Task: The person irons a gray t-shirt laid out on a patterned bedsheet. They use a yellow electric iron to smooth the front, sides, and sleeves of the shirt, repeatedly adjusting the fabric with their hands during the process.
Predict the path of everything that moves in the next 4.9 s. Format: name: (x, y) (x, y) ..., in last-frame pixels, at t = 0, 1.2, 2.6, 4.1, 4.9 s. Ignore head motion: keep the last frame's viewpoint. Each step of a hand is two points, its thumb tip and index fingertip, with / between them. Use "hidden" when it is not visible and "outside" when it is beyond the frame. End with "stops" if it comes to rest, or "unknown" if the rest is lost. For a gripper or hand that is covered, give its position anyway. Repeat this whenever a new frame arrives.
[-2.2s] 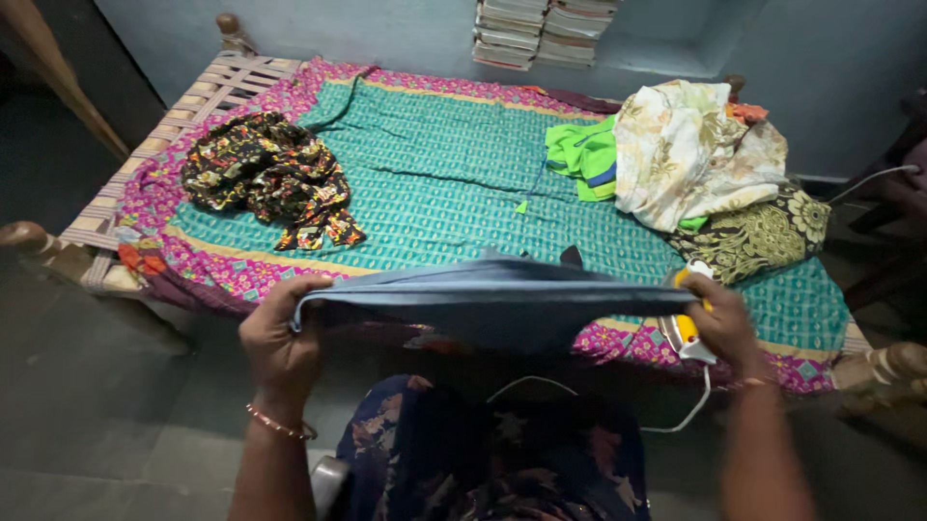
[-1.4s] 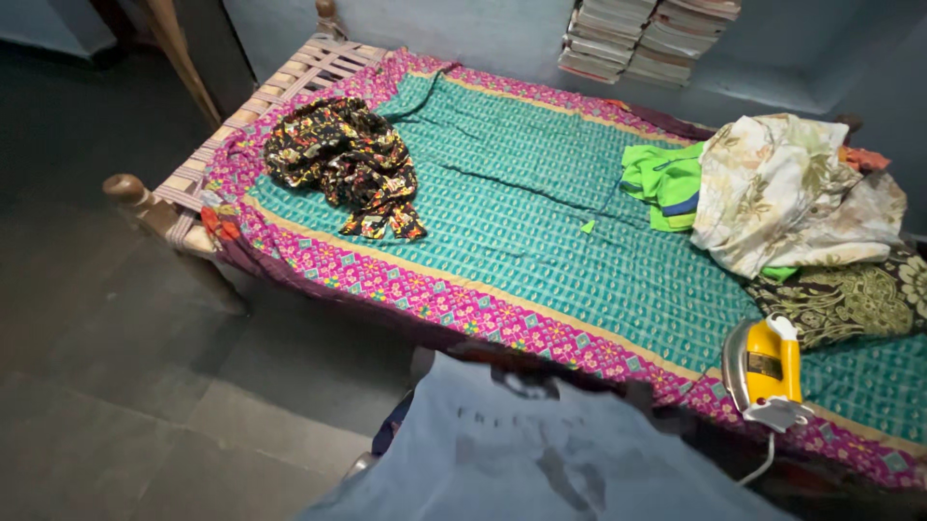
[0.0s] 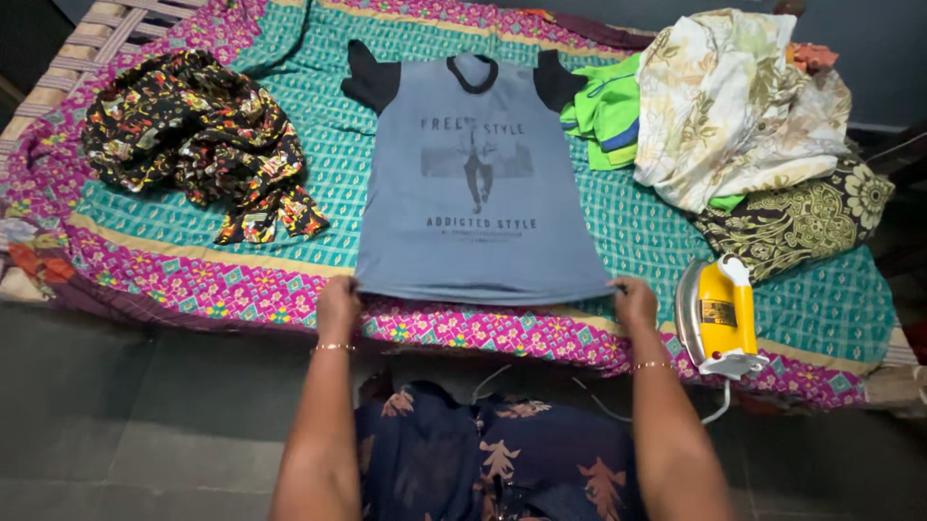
gray printed t-shirt with black sleeves: (478, 181) (482, 203) stops
yellow electric iron: (720, 318) (720, 311) (544, 299) (439, 297) (400, 295)
left hand: (351, 288)/(353, 281) (368, 305)/(350, 303) (345, 315)/(343, 301) (357, 312)/(360, 293) (346, 314)/(339, 291)
right hand: (615, 285)/(609, 277) (720, 297)/(745, 304) (564, 303)/(567, 297) (452, 296)/(464, 295) (406, 287)/(429, 288)

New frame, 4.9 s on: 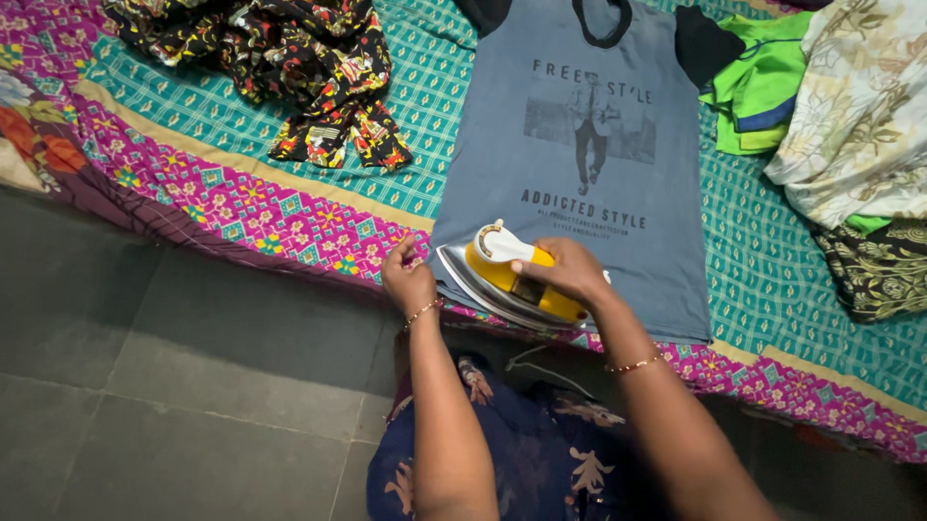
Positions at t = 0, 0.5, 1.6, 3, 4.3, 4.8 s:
yellow electric iron: (513, 282) (486, 266) (570, 287) (671, 315) (711, 293) (699, 275)
left hand: (417, 266)/(413, 238) (418, 260)/(411, 239) (484, 268)/(479, 244) (530, 281)/(527, 253) (558, 299)/(562, 282) (610, 331)/(613, 309)
right hand: (515, 268)/(532, 268) (490, 225)/(495, 247) (583, 252)/(582, 274) (700, 280)/(690, 305) (741, 257)/(730, 280) (731, 239)/(720, 262)

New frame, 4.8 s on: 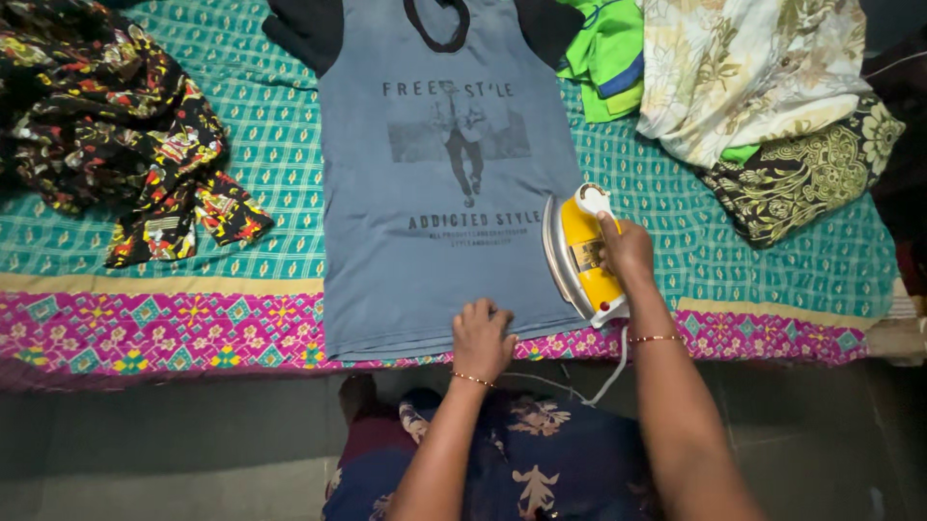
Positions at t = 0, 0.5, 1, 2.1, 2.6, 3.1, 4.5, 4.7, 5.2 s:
yellow electric iron: (587, 256) (575, 203) (571, 172) (515, 221) (493, 212) (451, 192) (367, 196) (360, 210) (351, 253)
left hand: (514, 339)/(510, 317) (518, 332)/(512, 318) (533, 338)/(529, 315) (528, 335)/(527, 319) (504, 304)/(493, 287) (495, 297)/(484, 287) (324, 302)/(321, 302) (326, 301)/(321, 302) (339, 305)/(312, 300)
right hand: (602, 215)/(602, 238) (591, 161)/(592, 188) (583, 133)/(581, 159) (529, 220)/(530, 216) (508, 216)/(502, 206) (458, 190)/(461, 184) (382, 198)/(381, 187) (379, 214)/(373, 203) (368, 257)/(362, 250)

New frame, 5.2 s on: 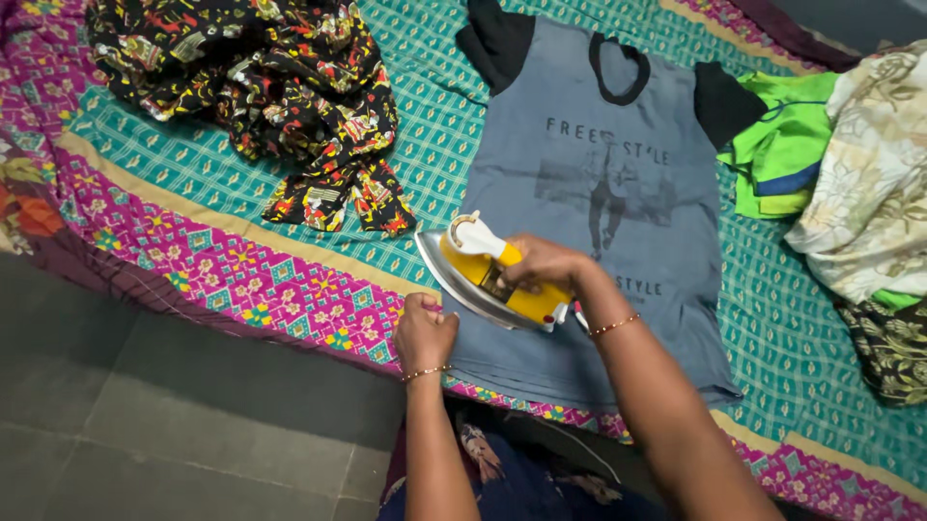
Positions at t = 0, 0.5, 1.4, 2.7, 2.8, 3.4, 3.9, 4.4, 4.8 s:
gray printed t-shirt with black sleeves: (597, 221) (597, 221) (605, 214) (611, 285) stops
yellow electric iron: (494, 276) (541, 289) (827, 379) (827, 379) (822, 368) (818, 382) (745, 414) (748, 382) (747, 348)
left hand: (454, 316)/(431, 303) (443, 321)/(441, 310) (465, 317)/(446, 306) (456, 334)/(420, 316) (459, 332)/(424, 314) (460, 327)/(424, 312) (500, 319)/(466, 295) (629, 445)/(667, 422) (629, 461)/(667, 424)
right hand: (504, 283)/(500, 274) (557, 294)/(554, 279) (719, 370)/(743, 361) (812, 388)/(855, 382) (815, 360)/(868, 356) (827, 381)/(835, 377) (755, 403)/(754, 400) (765, 358)/(759, 364) (768, 324)/(760, 333)

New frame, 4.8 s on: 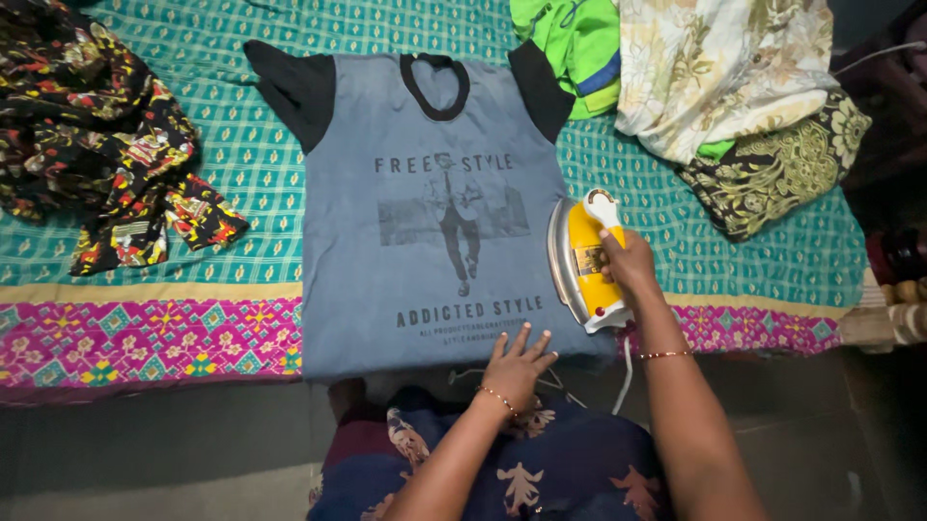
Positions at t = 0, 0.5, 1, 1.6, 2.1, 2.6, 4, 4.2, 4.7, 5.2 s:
yellow electric iron: (588, 260) (581, 251) (572, 236) (558, 202) (552, 219) (566, 307) (503, 233) (492, 216) (497, 256) (494, 324)
left hand: (532, 402)/(555, 354) (534, 410)/(554, 357) (537, 412)/(555, 359) (537, 412)/(554, 360) (540, 402)/(550, 357) (525, 363)/(521, 333) (505, 365)/(498, 338) (503, 365)/(495, 338) (468, 340)/(455, 315) (400, 318)/(366, 301)
right hand: (603, 233)/(603, 243) (594, 224)/(595, 235) (587, 212)/(588, 219) (569, 174)/(573, 189) (561, 186)/(563, 206) (573, 270)/(577, 287) (512, 200)/(515, 215) (499, 182)/(502, 198) (497, 220)/(504, 239) (495, 295)/(502, 306)

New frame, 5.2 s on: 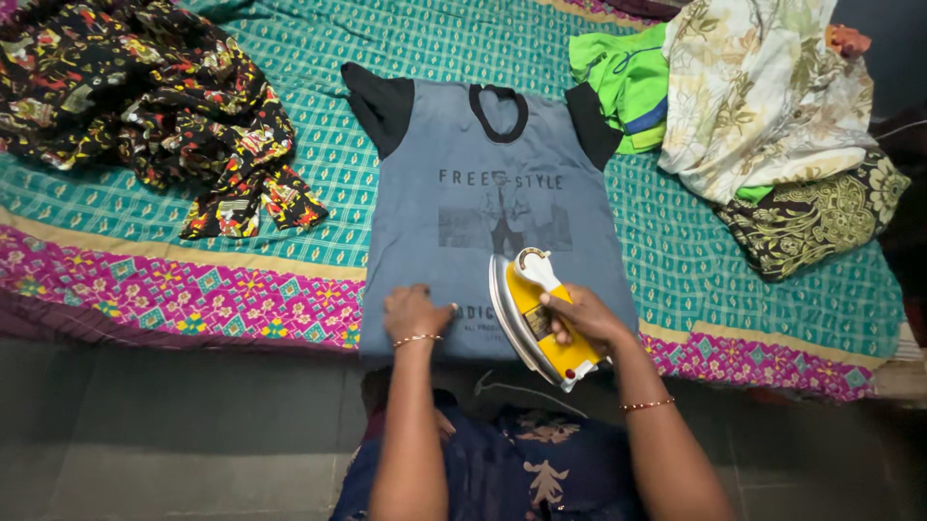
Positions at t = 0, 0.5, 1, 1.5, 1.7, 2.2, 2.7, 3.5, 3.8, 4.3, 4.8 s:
yellow electric iron: (542, 318) (517, 287) (504, 241) (491, 233) (490, 260) (483, 320) (461, 294) (411, 216) (403, 216) (394, 257) (408, 327)
left hand: (453, 310)/(425, 292) (405, 299)/(363, 284) (391, 296)/(366, 285) (379, 297)/(348, 280) (377, 296)/(350, 287) (363, 303)/(342, 306) (357, 301)/(346, 302) (358, 300)/(349, 290) (355, 300)/(355, 296) (352, 297)/(351, 293) (341, 295)/(330, 283)
right hand: (543, 295)/(548, 307) (520, 259)/(524, 274) (507, 208)/(508, 225) (492, 197)/(494, 215) (488, 222)/(493, 241) (483, 290)/(494, 306) (457, 262)/(467, 277) (408, 182)/(412, 199) (398, 178)/(404, 196) (389, 221)/(395, 238) (398, 303)/(411, 315)

